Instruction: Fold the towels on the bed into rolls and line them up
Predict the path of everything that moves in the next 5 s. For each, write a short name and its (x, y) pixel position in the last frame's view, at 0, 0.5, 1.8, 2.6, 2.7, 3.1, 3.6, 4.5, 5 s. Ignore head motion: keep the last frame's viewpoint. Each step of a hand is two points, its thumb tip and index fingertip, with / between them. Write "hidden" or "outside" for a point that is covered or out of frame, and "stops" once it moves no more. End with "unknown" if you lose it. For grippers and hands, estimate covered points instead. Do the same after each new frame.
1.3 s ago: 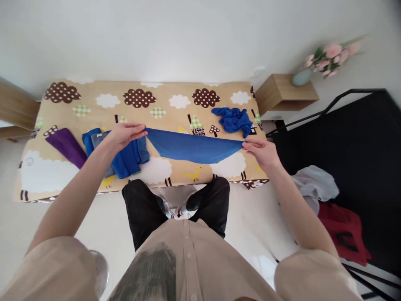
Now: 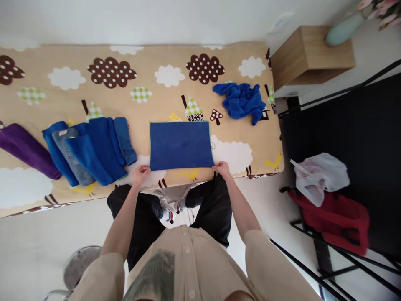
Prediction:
blue towel with green trim: (181, 145) (181, 143) (181, 148) (180, 150) (181, 150) (180, 155) (180, 155) (180, 160) (179, 158)
left hand: (150, 169)/(148, 166) (172, 163)/(172, 153) (151, 169)/(154, 166) (158, 173)/(159, 166) (156, 172)/(161, 164) (150, 178)/(157, 171) (152, 169)/(151, 168) (151, 178)/(156, 171) (151, 169)/(149, 166)
right hand: (212, 165)/(216, 166) (184, 161)/(184, 150) (211, 167)/(207, 164) (207, 169)/(205, 164) (207, 169)/(203, 163) (214, 169)/(207, 166) (211, 160)/(213, 164) (213, 168)/(208, 164) (210, 157)/(212, 159)

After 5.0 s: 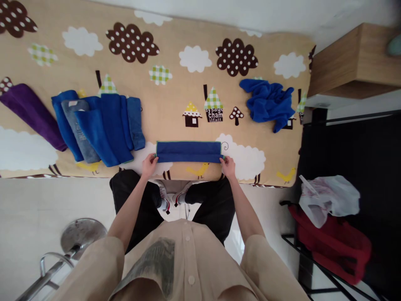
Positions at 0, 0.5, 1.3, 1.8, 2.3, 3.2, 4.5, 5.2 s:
blue towel with green trim: (189, 152) (189, 152) (188, 154) (186, 153) (178, 147) (133, 147) (131, 126) (131, 126)
long royal blue towel: (272, 102) (272, 102) (272, 102) (272, 102) (272, 102) (272, 102) (272, 102) (253, 122)
left hand: (157, 158)/(156, 155) (161, 160)/(168, 151) (158, 152)/(156, 151) (167, 159)/(169, 160) (160, 139)/(159, 138) (99, 157)/(107, 147) (174, 180)/(177, 171) (174, 177)/(177, 170)
right hand: (221, 157)/(222, 159) (220, 161)/(215, 153) (218, 153)/(220, 151) (215, 156)/(212, 147) (206, 161)/(205, 157) (137, 163)/(138, 161) (243, 140)/(243, 135) (237, 147)/(235, 147)

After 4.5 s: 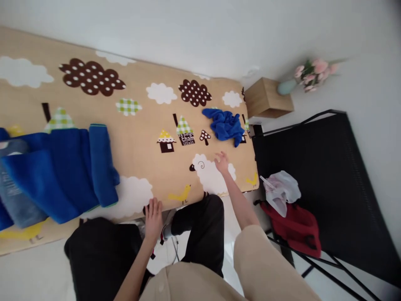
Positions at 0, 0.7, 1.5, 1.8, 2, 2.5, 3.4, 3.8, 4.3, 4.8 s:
long royal blue towel: (228, 125) (221, 143) (209, 224) (245, 289) outside (288, 278) (232, 239) (218, 198) (209, 156) (190, 171)
left hand: (157, 215)/(160, 202) (157, 211)/(159, 201) (191, 281)/(202, 275) outside outside (242, 265)/(239, 261) (100, 234)/(112, 216) (118, 186)/(117, 183) (125, 177)/(137, 169) (131, 205)/(142, 199)
right hand: (216, 158)/(215, 154) (214, 166)/(212, 166) (212, 279)/(201, 277) outside outside outside (351, 249)/(331, 240) (302, 185)/(297, 181) (271, 171)/(270, 167) (237, 189)/(235, 189)

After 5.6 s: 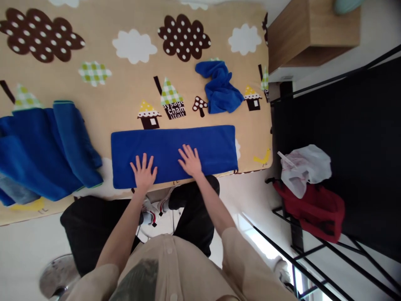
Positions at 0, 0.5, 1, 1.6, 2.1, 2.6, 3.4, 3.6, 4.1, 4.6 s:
long royal blue towel: (175, 156) (176, 157) (176, 155) (175, 155) (175, 155) (176, 154) (180, 155) (186, 156) (174, 149) (113, 164)
left hand: (156, 167)/(152, 156) (132, 158)/(126, 148) (117, 128)/(115, 130) (141, 141)/(134, 129) (135, 170)/(128, 159) (152, 152)/(156, 146) unknown
right hand: (179, 160)/(178, 149) (224, 150)/(225, 141) (233, 126)/(231, 126) (197, 138)/(199, 128) (225, 155)/(226, 146) (207, 179)/(209, 176) (184, 179)/(183, 181) (189, 183)/(188, 190) (256, 172)/(252, 160) unknown

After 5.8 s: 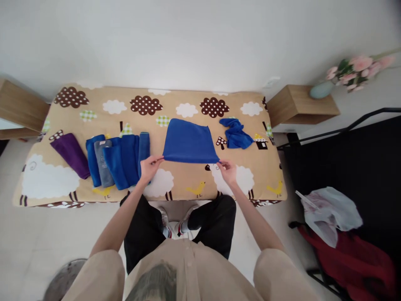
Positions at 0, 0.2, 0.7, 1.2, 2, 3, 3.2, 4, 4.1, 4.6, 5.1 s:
long royal blue towel: (189, 143) (188, 159) (188, 166) (188, 168) (189, 167) (189, 168) (189, 168) (189, 171) stops
left hand: (162, 159)/(163, 158) (168, 178)/(167, 176) (167, 187)/(164, 185) (173, 156)/(169, 156) (183, 157)/(181, 150) (172, 188)/(169, 189) (172, 188)/(169, 189) (170, 190)/(171, 188) (170, 189)/(171, 188) (169, 187)/(167, 188) (171, 190)/(169, 185)
right hand: (217, 163)/(219, 162) (207, 181)/(209, 182) (207, 188)/(212, 188) (203, 155)/(207, 157) (194, 158)/(194, 151) (207, 187)/(209, 191) (207, 187)/(209, 190) (209, 195)/(206, 191) (208, 194)/(204, 190) (208, 188)/(209, 188) (209, 190)/(211, 185)

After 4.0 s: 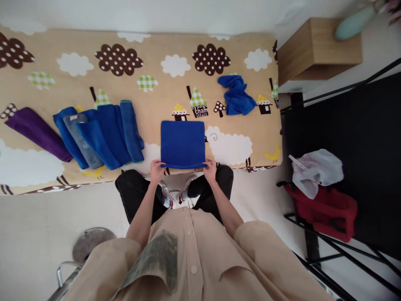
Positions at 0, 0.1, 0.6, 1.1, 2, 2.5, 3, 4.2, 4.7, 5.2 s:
long royal blue towel: (183, 145) (183, 145) (183, 147) (183, 147) (183, 148) (183, 149) (184, 147) (184, 150) (184, 156) (184, 154)
left hand: (164, 166)/(165, 164) (165, 166)/(165, 164) (163, 164)/(162, 164) (165, 166)/(164, 161) (162, 165)/(163, 162) (163, 161)/(162, 160) (167, 164)/(171, 155) (168, 164)/(173, 154) (163, 164)/(167, 158) (163, 152)/(162, 152)
right hand: (206, 167)/(202, 164) (205, 166)/(200, 163) (204, 161)/(205, 160) (206, 162)/(207, 157) (205, 163)/(203, 160) (204, 157)/(205, 156) (203, 161)/(198, 154) (202, 160)/(197, 153) (206, 162)/(202, 157) unknown

